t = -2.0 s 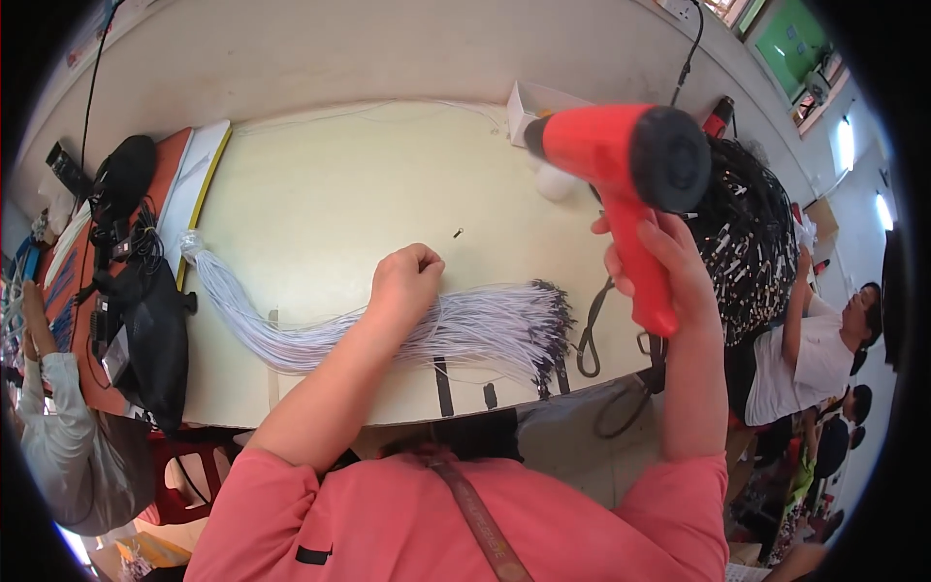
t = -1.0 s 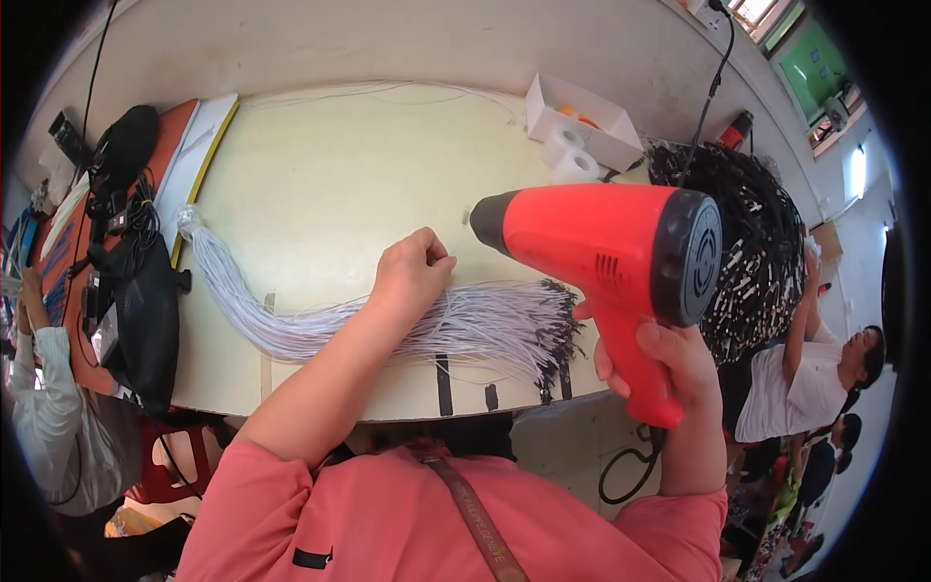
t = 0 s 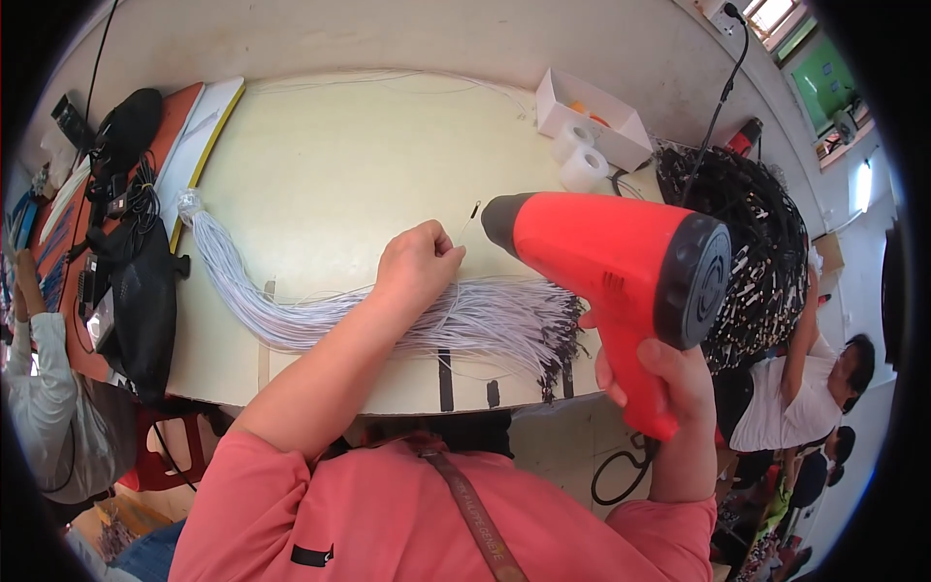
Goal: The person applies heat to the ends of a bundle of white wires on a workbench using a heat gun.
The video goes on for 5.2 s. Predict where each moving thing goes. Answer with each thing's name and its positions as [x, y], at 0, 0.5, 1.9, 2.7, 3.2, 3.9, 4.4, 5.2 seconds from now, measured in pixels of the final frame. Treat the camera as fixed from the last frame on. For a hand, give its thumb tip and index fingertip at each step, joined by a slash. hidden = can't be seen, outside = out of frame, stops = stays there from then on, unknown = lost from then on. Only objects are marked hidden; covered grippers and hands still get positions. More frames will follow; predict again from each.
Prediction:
red heat gun: [614, 265] [611, 267] [607, 268] [604, 265] [621, 247] [608, 257] [599, 279] [590, 280]
right hand: [647, 344]/[612, 293] [638, 345]/[605, 295] [635, 345]/[598, 299] [635, 341]/[597, 297] [661, 319]/[605, 285] [649, 334]/[599, 298] [623, 362]/[584, 323] [606, 370]/[572, 319]

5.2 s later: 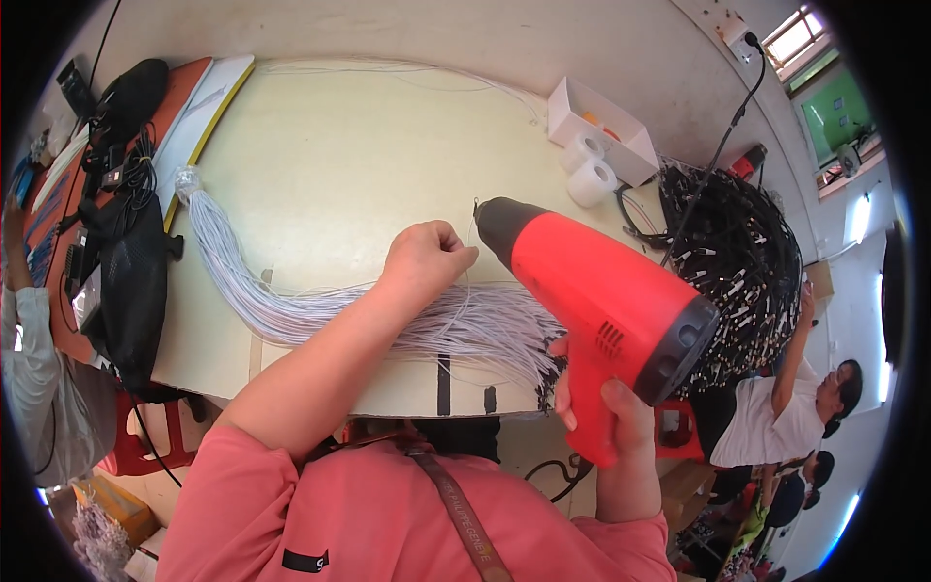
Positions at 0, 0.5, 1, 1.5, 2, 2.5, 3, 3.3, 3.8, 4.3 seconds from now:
red heat gun: [601, 294] [605, 295] [614, 285] [618, 281] [670, 314] [715, 339] [735, 380] [737, 416] [721, 426] [722, 409]
bundle of white wires: [415, 329] [415, 329] [415, 329] [415, 329] [415, 329] [415, 329] [415, 329] [415, 329] [420, 310] [427, 313]
left hand: [472, 252]/[453, 260] [473, 252]/[452, 260] [473, 250]/[453, 259] [474, 252]/[455, 261] [480, 266]/[458, 268] [502, 297]/[498, 287] [508, 309]/[505, 275] [516, 317]/[511, 276] [513, 306]/[504, 290] [515, 288]/[499, 283]
right hand: [613, 384]/[578, 330] [617, 382]/[580, 333] [636, 371]/[587, 325] [649, 363]/[599, 314] [687, 395]/[638, 348] [718, 425]/[667, 385] [729, 454]/[684, 402] [720, 492]/[681, 437] [708, 501]/[675, 439] [710, 486]/[677, 427]

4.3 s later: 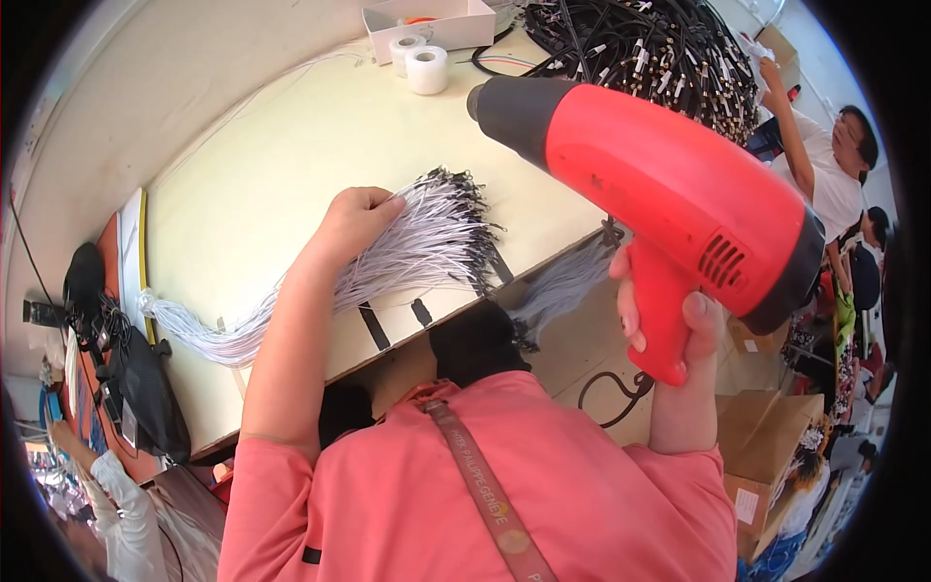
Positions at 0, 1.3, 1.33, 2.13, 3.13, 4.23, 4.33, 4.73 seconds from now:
red heat gun: [663, 185] [630, 180] [630, 181] [625, 183] [620, 179] [610, 184] stops
left hand: [404, 204]/[397, 210] [366, 182]/[358, 163] [361, 178]/[353, 156] [392, 204]/[389, 203] [381, 199]/[377, 198] [373, 203]/[369, 198] stops
right hand: [703, 295]/[631, 239] [672, 285]/[605, 232] [671, 286]/[603, 234] [669, 286]/[606, 225] [665, 285]/[602, 226] [654, 289]/[586, 241] [653, 286]/[588, 239] [649, 281]/[584, 233]

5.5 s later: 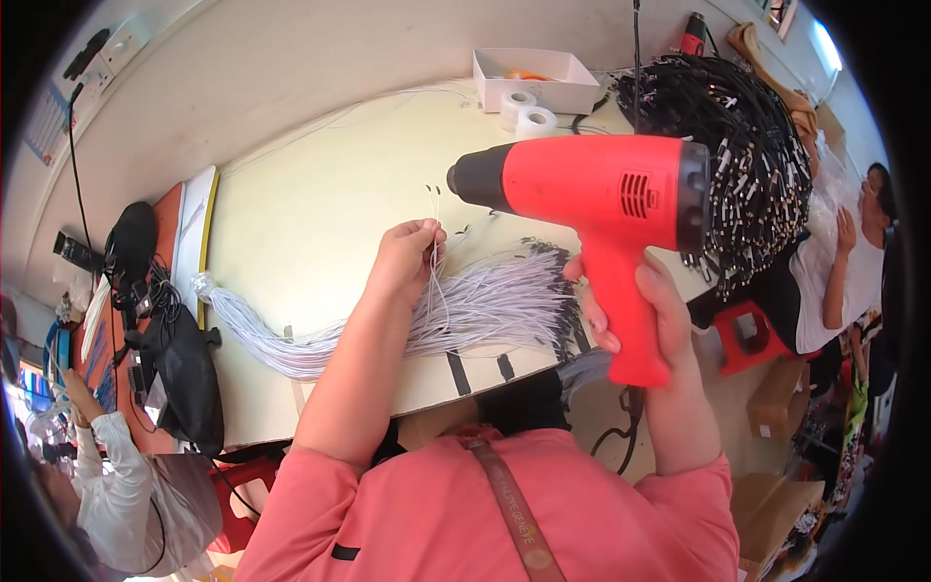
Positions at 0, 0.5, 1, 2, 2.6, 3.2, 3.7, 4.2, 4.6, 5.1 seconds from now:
red heat gun: [604, 196] [603, 184] [603, 188] [600, 191] [601, 192] [603, 193] [596, 205] [604, 201] [604, 200] [585, 201]
right hand: [648, 263]/[589, 252] [647, 238]/[592, 227] [647, 241]/[591, 226] [645, 243]/[589, 234] unknown

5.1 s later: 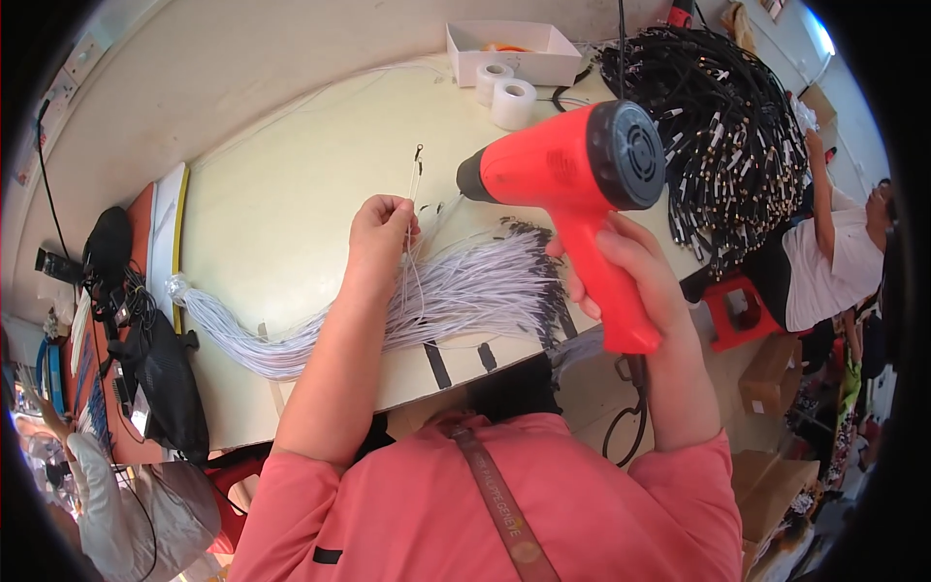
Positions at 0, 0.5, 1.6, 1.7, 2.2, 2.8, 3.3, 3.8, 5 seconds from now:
red heat gun: [567, 178] [654, 201] [668, 229] [668, 227] [591, 197] [581, 191] [579, 194] [581, 193] [697, 250]
bundle of white wires: [399, 311] [399, 311] [399, 311] [399, 311] [399, 311] [399, 311] [399, 311] [399, 311] [418, 306]
white wire with black tip: hidden hidden hidden [460, 219] [434, 204] [430, 202] [431, 203] [434, 204] hidden
left hand: [409, 202]/[411, 207] [457, 236]/[446, 211] [460, 234]/[458, 226] [458, 227]/[455, 221] [430, 207]/[424, 209] [427, 202]/[423, 206] [430, 204]/[425, 209] [430, 205]/[423, 209] [461, 228]/[454, 209]
right hand: [606, 231]/[568, 220] [685, 274]/[636, 253] [705, 312]/[648, 283] [705, 314]/[647, 281] [646, 279]/[587, 247] [640, 269]/[577, 252] [635, 270]/[576, 252] [633, 269]/[575, 251] [729, 335]/[675, 290]

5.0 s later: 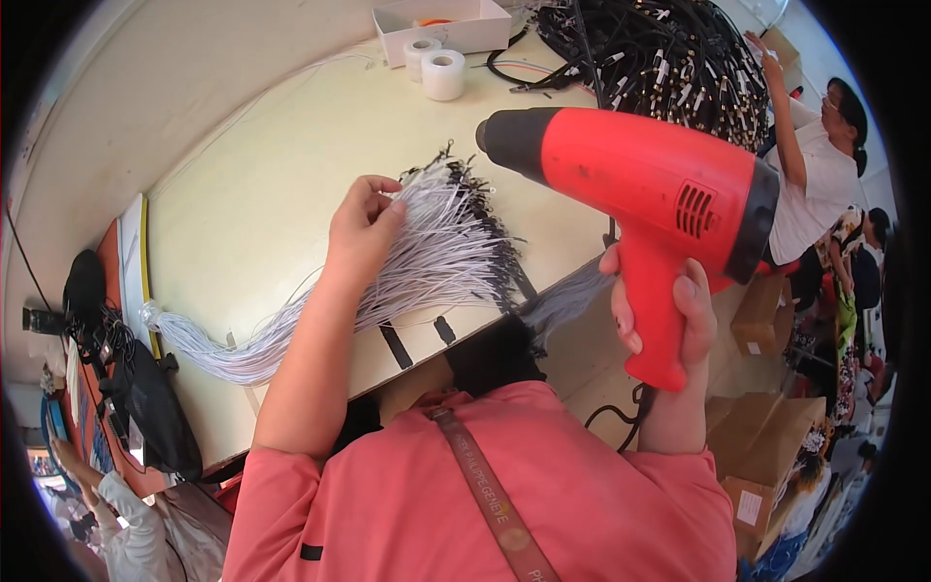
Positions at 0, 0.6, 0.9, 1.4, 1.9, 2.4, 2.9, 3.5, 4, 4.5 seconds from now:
red heat gun: [643, 185] [648, 182] [633, 175] [638, 179] [640, 183] [642, 181] [645, 182] [600, 188] [660, 224] hidden
bundle of white wires: [372, 291] [373, 285] [374, 285] [380, 284] [380, 298] [384, 289] [377, 286] [378, 286] [397, 289] [396, 296]
left hand: [402, 206]/[393, 189] [380, 205]/[369, 178] [379, 205]/[369, 180] [386, 203]/[380, 179] [422, 237]/[412, 209] [411, 218]/[399, 208] [398, 205]/[391, 205] [396, 202]/[394, 207] [424, 218]/[419, 195] [436, 229]/[430, 223]
right hand: [694, 272]/[628, 233] [696, 269]/[632, 233] [686, 260]/[621, 226] [687, 264]/[622, 235] [688, 270]/[622, 235] [691, 272]/[624, 235] [692, 269]/[627, 235] [653, 267]/[591, 232] [703, 312]/[646, 259] unknown

